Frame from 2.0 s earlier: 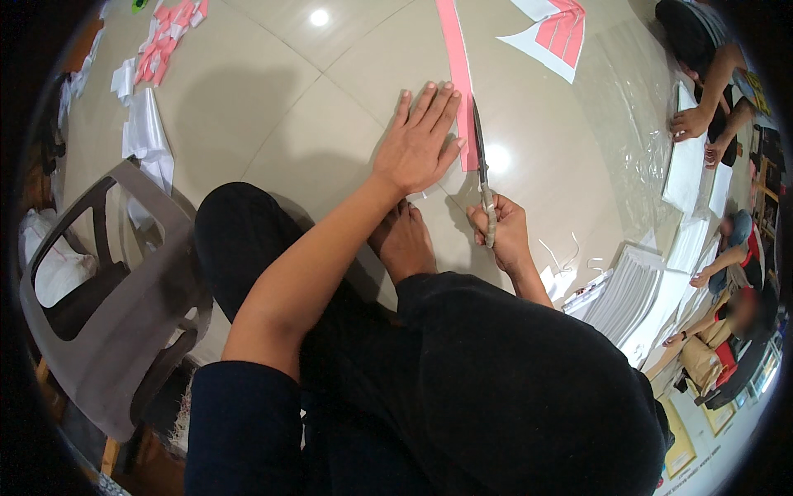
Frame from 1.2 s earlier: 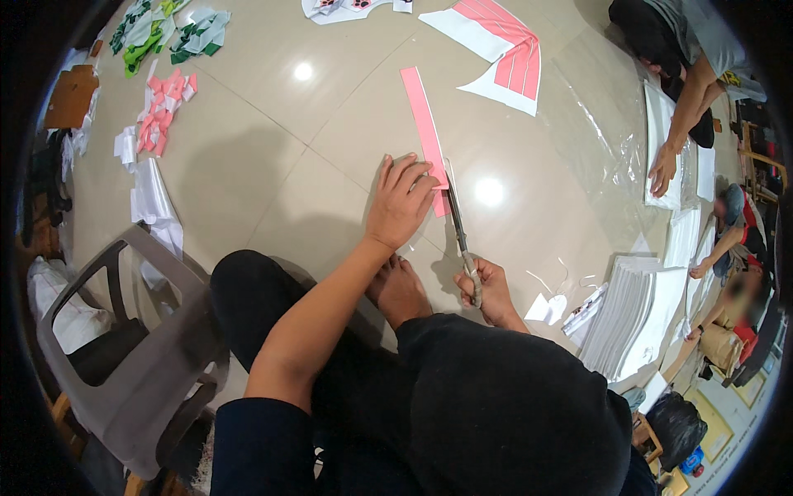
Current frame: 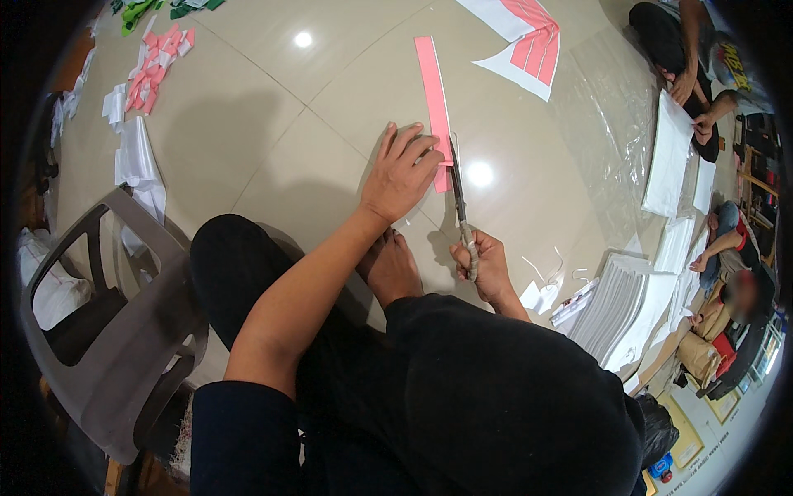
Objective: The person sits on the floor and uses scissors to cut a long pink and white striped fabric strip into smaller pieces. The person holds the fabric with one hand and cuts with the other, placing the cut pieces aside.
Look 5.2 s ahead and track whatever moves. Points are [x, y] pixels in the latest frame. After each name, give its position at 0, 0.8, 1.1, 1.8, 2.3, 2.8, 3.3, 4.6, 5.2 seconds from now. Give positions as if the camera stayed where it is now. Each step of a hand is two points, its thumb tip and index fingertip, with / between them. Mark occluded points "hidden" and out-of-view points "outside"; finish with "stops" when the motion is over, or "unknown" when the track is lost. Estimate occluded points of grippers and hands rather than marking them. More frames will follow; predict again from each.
large scissors with wrapped handles: [460, 207] [458, 205] [458, 200] [459, 199] [458, 199] [458, 192] stops
right hand: [450, 245]/[460, 250] [447, 243]/[458, 247] [445, 236]/[455, 240] [447, 236]/[457, 240] [447, 236]/[457, 241] [445, 230]/[455, 234] [445, 231]/[456, 235] [445, 223]/[455, 228] [442, 225]/[452, 228]

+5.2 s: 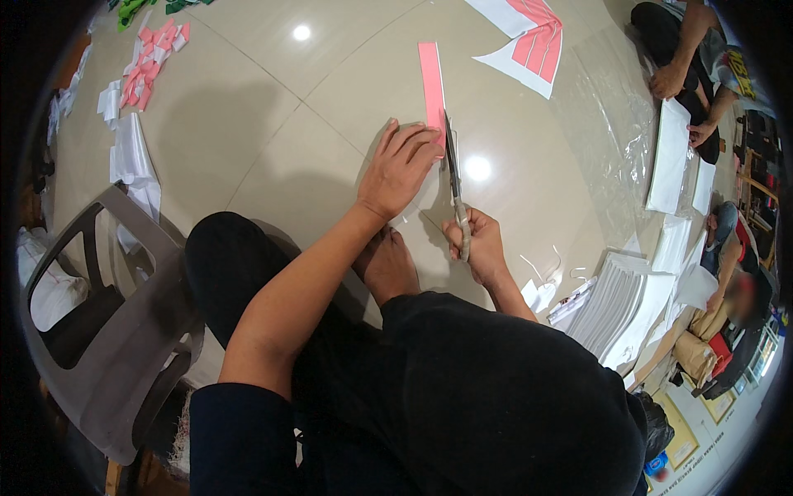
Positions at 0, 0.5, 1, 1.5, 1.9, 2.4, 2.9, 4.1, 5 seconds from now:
large scissors with wrapped handles: [455, 185] [455, 184] [455, 185] [455, 188] [455, 187] [455, 186] [452, 178] [452, 170] [452, 161]
right hand: [441, 224]/[452, 226] [441, 223]/[451, 226] [440, 224]/[451, 227] [443, 227]/[451, 230] [442, 227]/[452, 230] [441, 224]/[451, 229] [438, 217]/[448, 221] [439, 210]/[449, 213] [440, 201]/[452, 205]

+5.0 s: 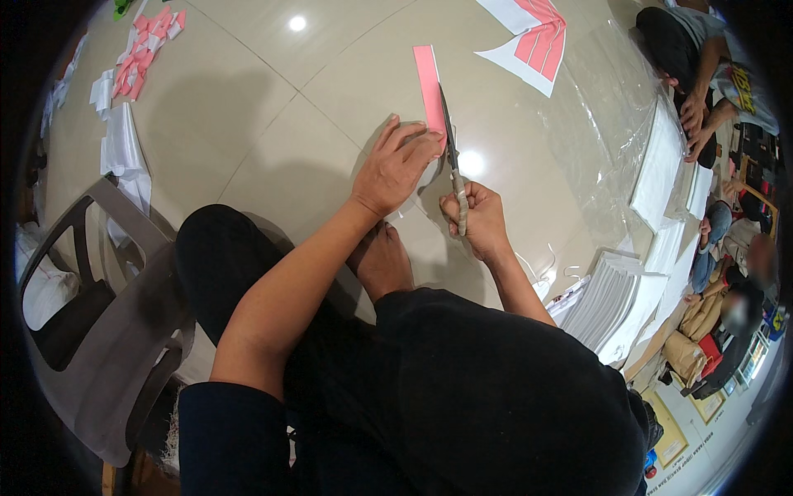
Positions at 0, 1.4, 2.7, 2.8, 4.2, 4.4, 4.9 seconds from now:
large scissors with wrapped handles: [452, 157] [450, 144] [449, 139] [448, 137] [443, 127] [441, 121] [447, 133]
left hand: [432, 159]/[440, 143] [429, 158]/[436, 143] [427, 158]/[438, 140] [427, 158]/[438, 140] [424, 157]/[435, 140] [423, 160]/[432, 143] [429, 148]/[422, 123]
right hand: [439, 198]/[451, 202] [439, 187]/[450, 187] [435, 180]/[447, 181] [435, 178]/[446, 180] [429, 166]/[439, 169] [428, 160]/[439, 164] [437, 175]/[451, 178]

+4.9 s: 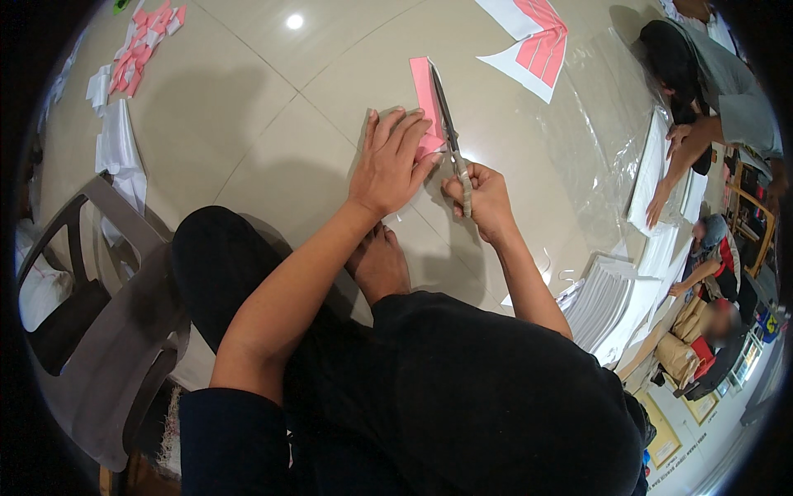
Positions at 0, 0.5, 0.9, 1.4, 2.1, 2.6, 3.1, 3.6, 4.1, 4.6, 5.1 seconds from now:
large scissors with wrapped handles: [452, 139] [451, 151] [450, 165] [446, 177] [433, 169] [433, 168] [433, 166] [435, 166] [444, 163] [485, 232] [504, 289]
narrow pink fabric strip: [430, 120] [428, 125] [422, 127] [418, 127] [417, 129] [417, 129] [417, 129] [417, 127] [416, 125] [402, 130] hidden
left hand: [435, 155]/[428, 129] [423, 148]/[425, 137] [418, 145]/[419, 131] [412, 141]/[410, 128] [410, 144]/[405, 114] [408, 140]/[402, 131] [411, 142]/[406, 129] [413, 139]/[406, 121] [407, 137]/[402, 125] [385, 139]/[396, 127] [148, 37]/[136, 20]
right hand: [442, 181]/[455, 184] [443, 193]/[456, 196] [440, 208]/[450, 211] [433, 218]/[443, 220] [422, 214]/[432, 214] [425, 215]/[436, 216] [423, 213]/[438, 214] [428, 211]/[439, 213] [432, 206]/[445, 207] [453, 259]/[459, 257] [353, 244]/[349, 230]

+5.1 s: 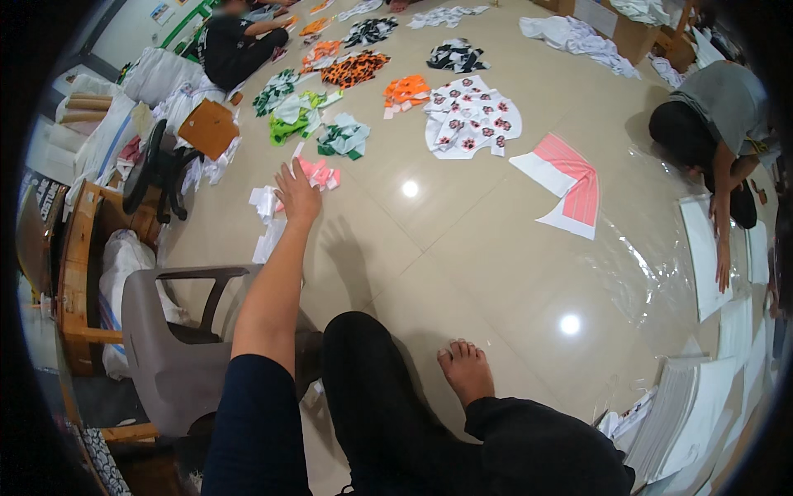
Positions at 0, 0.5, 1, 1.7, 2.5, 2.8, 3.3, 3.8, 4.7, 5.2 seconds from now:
large scissors with wrapped handles: [575, 402] [589, 448] [580, 422] [565, 416] [532, 378] [528, 372] [532, 368] [532, 375] [531, 369] [533, 367]
white fabric panel with pink stripes: [572, 177] [572, 177] [523, 252] [499, 240] [506, 248] [506, 249] [508, 250] stops
left hand: [311, 183]/[301, 165] [540, 244]/[545, 218] [494, 327]/[497, 312] [516, 241]/[504, 204] [509, 287]/[503, 254] [510, 286]/[503, 253] [510, 285]/[504, 253] [514, 284]/[507, 252] [513, 284]/[505, 252] [520, 328]/[522, 319]
right hand: [451, 364]/[449, 353] [442, 364]/[438, 350] [447, 367]/[441, 352] [448, 372]/[442, 357] [517, 403]/[529, 410] [515, 400]/[524, 407] [517, 394]/[523, 401] [518, 399]/[525, 405] [515, 395]/[524, 402] [515, 393]/[525, 398]

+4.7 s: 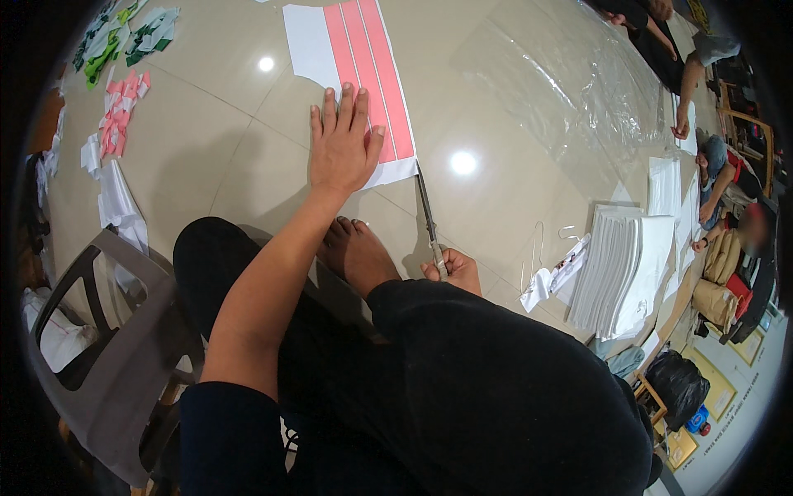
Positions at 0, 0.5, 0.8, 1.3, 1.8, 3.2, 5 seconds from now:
large scissors with wrapped handles: [431, 229] [433, 226] [445, 233] [449, 233] [433, 230] hidden [420, 188]
white fabric panel with pink stripes: [364, 82] [370, 84] [368, 85] [316, 112] [313, 125] stops
left hand: [381, 127]/[362, 89] [403, 181]/[403, 169] [386, 141]/[397, 117] [374, 118]/[333, 95] [383, 133]/[367, 95] [391, 131]/[389, 126] [390, 130]/[389, 127]

